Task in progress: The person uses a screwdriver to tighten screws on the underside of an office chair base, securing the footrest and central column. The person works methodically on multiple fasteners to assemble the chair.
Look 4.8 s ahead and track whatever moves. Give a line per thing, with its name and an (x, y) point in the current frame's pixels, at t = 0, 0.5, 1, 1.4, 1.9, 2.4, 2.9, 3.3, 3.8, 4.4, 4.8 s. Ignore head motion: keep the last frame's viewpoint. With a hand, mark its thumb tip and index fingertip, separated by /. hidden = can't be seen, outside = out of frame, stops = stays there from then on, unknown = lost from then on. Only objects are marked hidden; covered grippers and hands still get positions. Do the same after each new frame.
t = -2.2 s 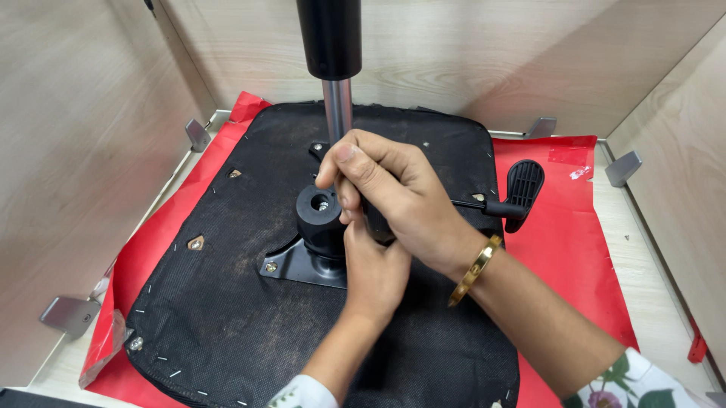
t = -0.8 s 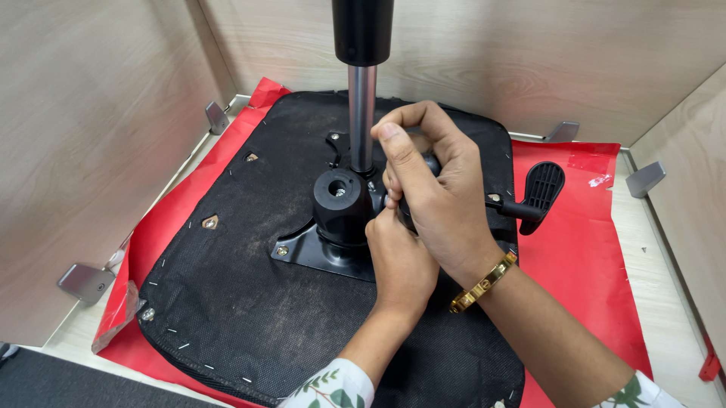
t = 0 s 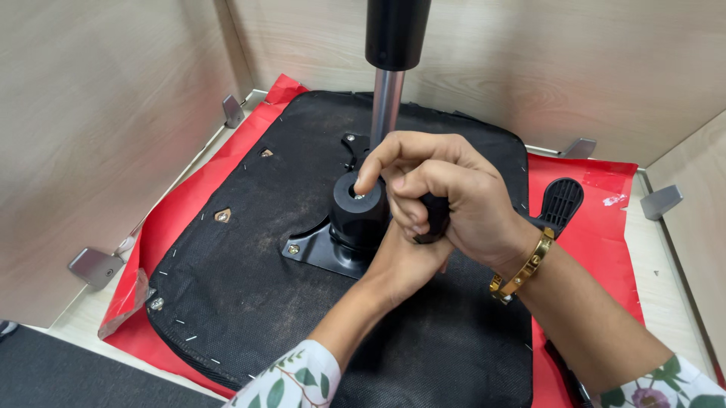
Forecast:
black-handled screwdriver with red label: (432, 221) (423, 216) (444, 210) (441, 210) (443, 209) (443, 205) (446, 215) (471, 223) (461, 223) (443, 221) (435, 227)
left hand: (454, 233)/(442, 240) (449, 215)/(440, 230) (462, 229)/(454, 247) (450, 224)/(446, 234) (448, 218)/(444, 221) (471, 230)/(442, 235) (458, 218)/(449, 227) (489, 241)/(466, 253) (477, 226)/(463, 231) (452, 251)/(453, 237) (446, 256)/(436, 234)
right hand: (406, 179)/(365, 188) (408, 157)/(392, 157) (431, 155)/(419, 157) (427, 160)/(416, 164) (426, 165)/(415, 170) (420, 171)/(399, 185) (424, 179)/(401, 186) (475, 149)/(451, 133) (455, 159)/(428, 124) (436, 163)/(413, 125) (433, 171)/(408, 144)

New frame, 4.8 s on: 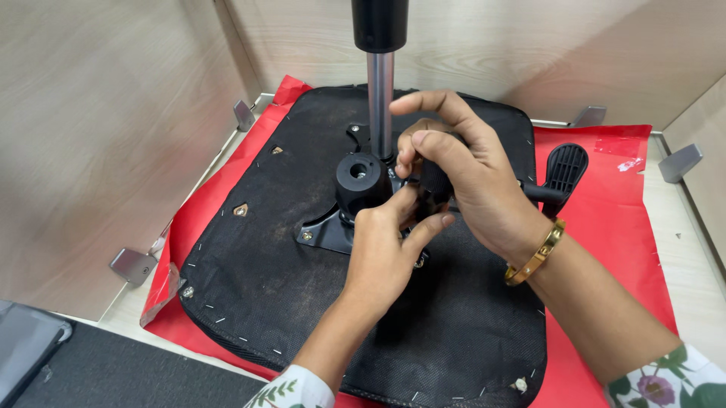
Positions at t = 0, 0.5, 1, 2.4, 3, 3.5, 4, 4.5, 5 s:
black-handled screwdriver with red label: (432, 190) (435, 188) (433, 190) (444, 185) (442, 185) (441, 185) (440, 185) (436, 170) (440, 170)
left hand: (447, 219)/(437, 201) (445, 220)/(421, 220) (441, 224)/(428, 218) (453, 219)/(440, 201) (452, 220)/(439, 205) (457, 216)/(438, 195) (458, 212)/(433, 194) (454, 203)/(428, 177) (450, 205)/(442, 178)
right hand: (422, 135)/(398, 113) (418, 129)/(401, 133) (412, 138)/(396, 145) (443, 113)/(426, 131) (433, 115)/(417, 133) (434, 125)/(418, 130) (440, 134)/(425, 128) (436, 125)/(428, 113) (455, 119)/(429, 131)

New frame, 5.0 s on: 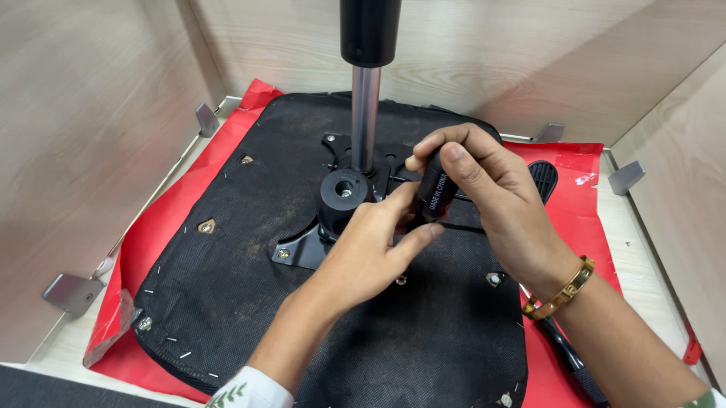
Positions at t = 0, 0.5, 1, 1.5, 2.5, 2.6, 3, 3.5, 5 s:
black-handled screwdriver with red label: (433, 195) (438, 191) (429, 182) (426, 182) (421, 187) (421, 189) (423, 188) (425, 195) (420, 196)
left hand: (443, 230)/(432, 201) (454, 227)/(422, 191) (441, 224)/(420, 181) (445, 221)/(406, 187) (437, 223)/(409, 209) (439, 222)/(404, 205) (436, 222)/(413, 203) (442, 226)/(405, 205) (416, 278)/(408, 269)
right hand: (452, 146)/(422, 155) (437, 150)/(422, 140) (450, 145)/(415, 135) (440, 147)/(416, 135) (433, 156)/(408, 141) (421, 165)/(406, 142) (426, 162)/(410, 138) (419, 167)/(412, 134) (429, 158)/(416, 141)

